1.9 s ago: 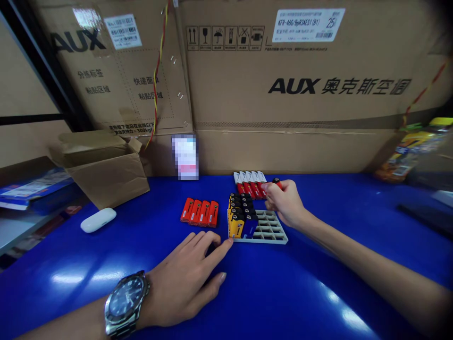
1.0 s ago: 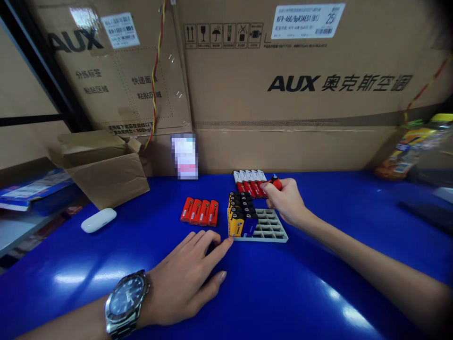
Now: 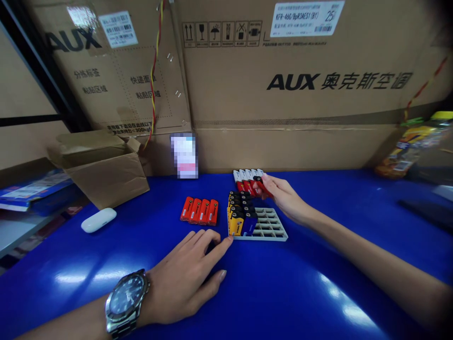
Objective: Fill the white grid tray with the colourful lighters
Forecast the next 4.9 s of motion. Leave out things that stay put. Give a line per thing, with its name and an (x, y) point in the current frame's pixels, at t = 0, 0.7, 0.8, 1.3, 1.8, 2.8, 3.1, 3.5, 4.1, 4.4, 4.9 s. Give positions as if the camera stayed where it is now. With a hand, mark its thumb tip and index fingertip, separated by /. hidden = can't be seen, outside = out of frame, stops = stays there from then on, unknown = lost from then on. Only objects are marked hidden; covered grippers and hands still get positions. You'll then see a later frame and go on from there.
red lighter: (262, 187) (254, 194) (254, 195) (254, 200) stops
red lighter: (213, 212) (213, 212) (213, 212) (213, 212) (213, 212) (218, 183) (243, 157) (275, 174) (281, 177) stops
right hand: (261, 176)/(256, 189) (256, 188)/(260, 191) (255, 190)/(259, 193) (257, 196)/(257, 198) (215, 200)/(224, 196) (219, 187)/(227, 184) (242, 160)/(246, 165) (270, 173)/(270, 177) (266, 177)/(281, 182) (264, 179)/(279, 184) (265, 172)/(277, 180)

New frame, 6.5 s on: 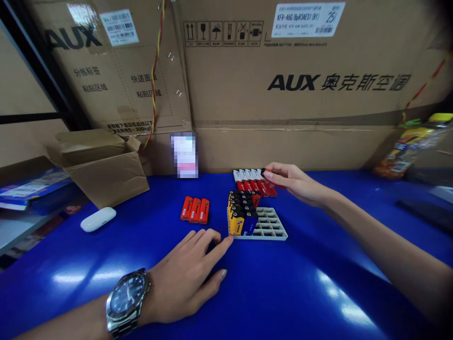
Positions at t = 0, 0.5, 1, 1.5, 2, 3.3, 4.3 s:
red lighter: (276, 178) (260, 204) stops
red lighter: (204, 211) (204, 211) (204, 211) (204, 211) (203, 214) (280, 185) (280, 182)
right hand: (265, 173)/(264, 180) (264, 200)/(265, 202) (263, 204)/(264, 202) (224, 184)/(228, 184) (182, 226)/(187, 205) (268, 171)/(276, 186) (267, 183)/(277, 191)

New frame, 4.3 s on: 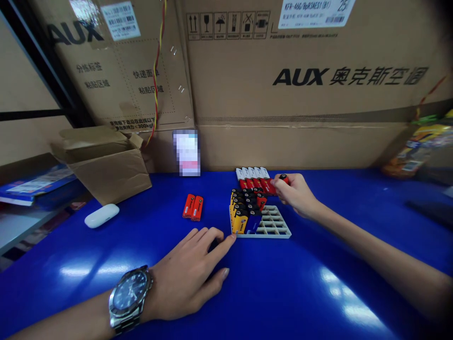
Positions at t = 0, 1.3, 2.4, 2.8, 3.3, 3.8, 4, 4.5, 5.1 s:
red lighter: (285, 180) (282, 193) (263, 207) stops
red lighter: (197, 208) (197, 208) (197, 208) (197, 208) (193, 201) (222, 182) (224, 186) (231, 183) (277, 175)
red lighter: (189, 206) (189, 206) (189, 206) (189, 206) (188, 204) (211, 188) stops
right hand: (271, 182)/(281, 190) (274, 185)/(276, 184) (268, 193)/(273, 193) (215, 184)/(222, 183) (195, 216)/(191, 199) (220, 194)/(210, 177) (215, 185)/(217, 176) (220, 183)/(225, 179) (266, 159)/(275, 177)

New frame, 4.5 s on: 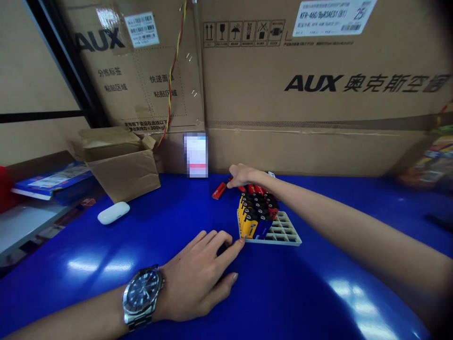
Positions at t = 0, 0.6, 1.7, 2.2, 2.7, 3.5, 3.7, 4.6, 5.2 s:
red lighter: (239, 187) (288, 181) (291, 188) (294, 181) (295, 182) (288, 179) (289, 199) (276, 221) (276, 221)
right hand: (228, 186)/(232, 182) (277, 165)/(285, 183) (281, 174)/(294, 187) (277, 178)/(292, 192) (276, 176)/(292, 191) (288, 164)/(276, 182) (282, 191)/(284, 192) (277, 188)/(292, 205) (226, 189)/(218, 184)

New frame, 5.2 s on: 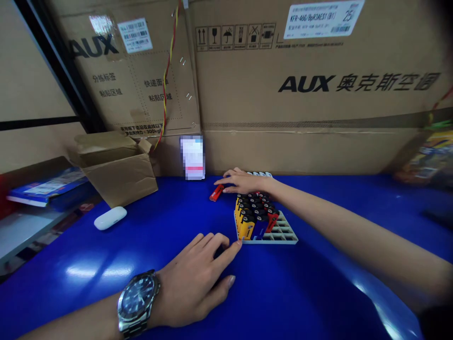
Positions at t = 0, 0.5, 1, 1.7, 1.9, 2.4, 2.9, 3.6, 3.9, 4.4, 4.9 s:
red lighter: (217, 192) (242, 174) (290, 184) (296, 193) (295, 194) (295, 194) (296, 194) (289, 224) (274, 226) stops
left hand: (231, 278)/(246, 245) (230, 279)/(247, 245) (232, 279)/(246, 245) (232, 279)/(247, 246) (231, 279)/(248, 246) (231, 279)/(248, 246) (231, 279)/(248, 245) (233, 280)/(248, 246) (233, 279)/(248, 246) (233, 279)/(250, 246) (230, 180)/(227, 185)
right hand: (224, 190)/(216, 185) (247, 171)/(251, 166) (280, 175)/(281, 175) (293, 173)/(299, 200) (291, 178)/(297, 201) (291, 177)/(295, 201) (291, 177)/(295, 201) (287, 209)/(291, 218) (280, 219)/(277, 220) (282, 237)/(295, 236) (288, 245)/(289, 229)

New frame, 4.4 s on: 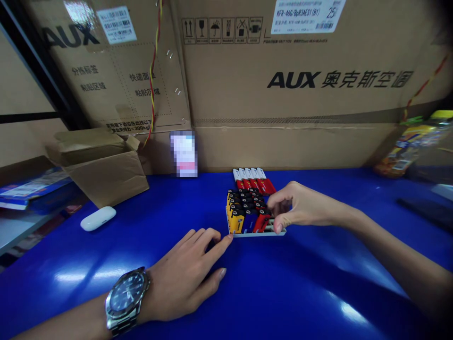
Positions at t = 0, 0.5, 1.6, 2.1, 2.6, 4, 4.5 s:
white lighter: (236, 174) (236, 174) (227, 166) (231, 172) (230, 172) (233, 167) (267, 176)
left hand: (223, 271)/(239, 239) (221, 176)/(219, 181) (235, 159)/(231, 176) (242, 170)/(231, 180) (240, 171)/(231, 180) (240, 165)/(237, 172) (281, 175)/(281, 172)
right hand: (269, 228)/(282, 227) (275, 236)/(278, 221) (273, 231)/(273, 220) (269, 229)/(274, 219) (269, 229)/(270, 218) (267, 228)/(270, 218) (278, 223)/(272, 221)

